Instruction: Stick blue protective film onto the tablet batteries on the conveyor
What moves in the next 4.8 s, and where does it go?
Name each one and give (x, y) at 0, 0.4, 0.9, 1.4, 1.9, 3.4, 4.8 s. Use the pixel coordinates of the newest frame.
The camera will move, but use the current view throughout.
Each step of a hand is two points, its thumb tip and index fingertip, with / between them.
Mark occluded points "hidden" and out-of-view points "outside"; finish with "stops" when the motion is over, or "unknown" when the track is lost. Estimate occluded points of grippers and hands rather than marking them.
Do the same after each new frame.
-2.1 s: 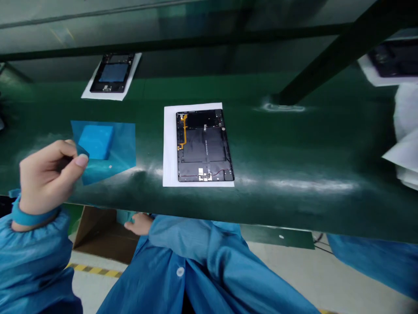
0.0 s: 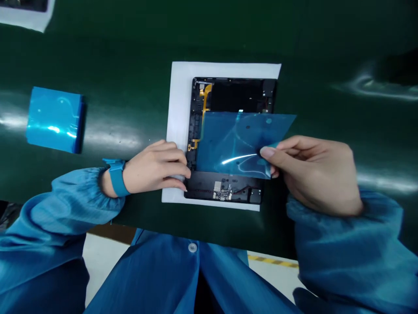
blue protective film: (240, 145) (240, 146) (240, 146) (239, 146) (237, 146) (231, 143) (221, 139)
left hand: (189, 190)/(188, 177) (189, 187)/(187, 177) (189, 187)/(188, 177) (189, 187)/(188, 177) (188, 188)/(187, 177) (202, 149)/(210, 144) (187, 159)/(190, 107)
right hand: (257, 151)/(268, 153) (257, 152)/(267, 155) (255, 152)/(265, 154) (256, 151)/(265, 154) (253, 150)/(262, 153) (287, 130)/(283, 135) (210, 148)/(216, 117)

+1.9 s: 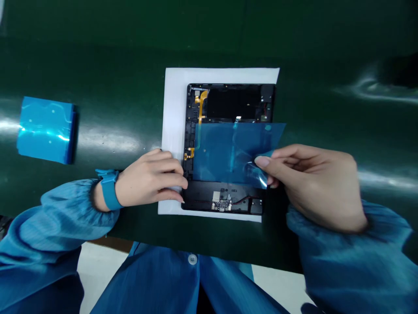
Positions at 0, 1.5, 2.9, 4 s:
open black tablet on white sheet: (227, 148) (226, 150) (222, 149) (217, 144)
blue protective film: (235, 154) (228, 152) (218, 146) (217, 140)
left hand: (185, 199)/(184, 186) (199, 159)/(208, 153) (184, 168)/(185, 114) (202, 70)/(200, 63)
right hand: (252, 159)/(262, 162) (287, 140)/(283, 143) (207, 157)/(213, 124) (226, 183)/(224, 152)

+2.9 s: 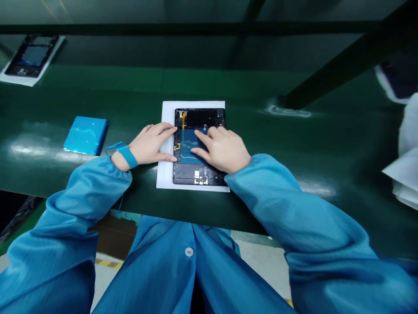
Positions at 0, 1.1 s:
left hand: (177, 161)/(177, 128) (187, 105)/(186, 102)
right hand: (191, 152)/(195, 134) (205, 167)/(203, 151)

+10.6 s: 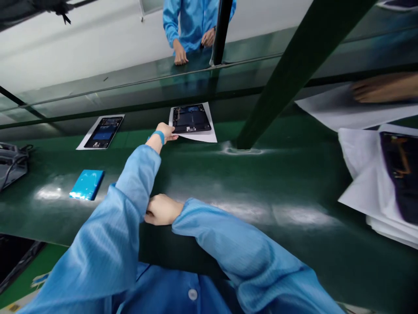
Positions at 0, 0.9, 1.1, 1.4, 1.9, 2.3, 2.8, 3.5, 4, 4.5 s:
open black tablet on white sheet: (191, 119) (164, 185) stops
blue protective film: hidden hidden hidden (96, 182) (119, 204) (124, 216) (104, 197) (89, 204) (139, 219) (146, 232)
pale blue film backing sheet: hidden hidden hidden hidden hidden hidden (155, 188) (102, 263) hidden hidden
left hand: (180, 121)/(177, 124) (119, 188)/(113, 185) (110, 181)/(102, 181) (104, 178)/(98, 183) (114, 205)/(114, 208) (125, 219)/(127, 220) (95, 197)/(88, 204) (86, 204)/(77, 213) (149, 251)/(149, 247) (139, 223)/(141, 224)
right hand: (144, 216)/(146, 215) (145, 277)/(150, 271) (146, 266)/(150, 265) (142, 254)/(148, 257) (117, 220)/(130, 192) (126, 227)/(130, 210) (153, 200)/(162, 198) (96, 293)/(99, 283) (139, 240)/(134, 235) (160, 228)/(159, 216)

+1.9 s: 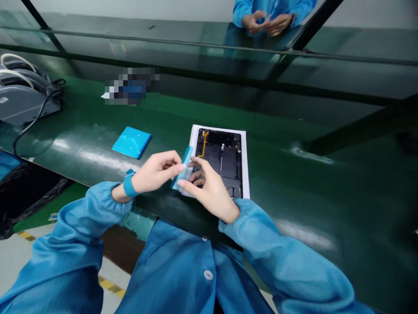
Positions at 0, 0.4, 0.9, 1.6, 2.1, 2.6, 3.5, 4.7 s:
open black tablet on white sheet: (219, 163) (219, 163) (219, 163) (219, 163) (219, 163) (219, 163) (227, 169) (231, 170)
blue protective film: (183, 167) (184, 181) (168, 156) (149, 159) (203, 189) (210, 203) (239, 164) (236, 176)
pale blue film backing sheet: hidden hidden (213, 162) (135, 217) hidden hidden hidden hidden
left hand: (190, 167)/(178, 170) (200, 185)/(187, 187) (158, 153)/(147, 158) (146, 158)/(135, 165) (215, 222)/(214, 218) (209, 193)/(206, 194) (200, 183)/(191, 188) (208, 186)/(204, 187)
right hand: (177, 183)/(186, 159) (185, 193)/(184, 177) (219, 174)/(223, 175) (131, 241)/(132, 234) (211, 210)/(196, 202) (225, 203)/(220, 192) (254, 164)/(259, 168) (250, 174)/(255, 177)

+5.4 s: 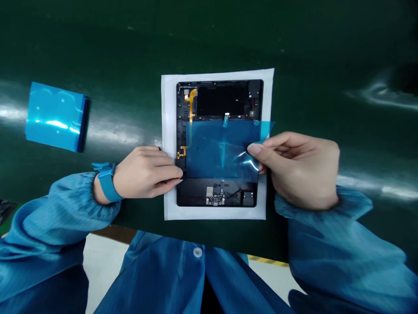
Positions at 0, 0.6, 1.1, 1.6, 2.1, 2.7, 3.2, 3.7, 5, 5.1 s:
open black tablet on white sheet: (219, 143) (217, 145) (217, 145) (217, 146) (217, 146) (203, 140) (196, 140) (199, 142) (196, 142) (195, 141)
blue protective film: (225, 150) (222, 149) (221, 149) (221, 149) (220, 147) (208, 141) (197, 141) (199, 143) (195, 140) (194, 139)
left hand: (181, 178)/(178, 176) (180, 177)/(177, 176) (180, 177)/(177, 177) (180, 177)/(177, 177) (179, 178)/(177, 177) (199, 153)/(222, 144) (170, 159)/(171, 100) (172, 167)/(174, 104) (186, 73)/(184, 65) (185, 74)/(183, 72)
right hand: (246, 147)/(254, 149) (244, 147)/(252, 148) (242, 146)/(252, 147) (242, 145)/(251, 147) (241, 146)/(248, 146) (268, 112)/(256, 122) (183, 176)/(177, 146) (183, 176)/(182, 141) (233, 156)/(236, 134) (230, 157)/(231, 137)

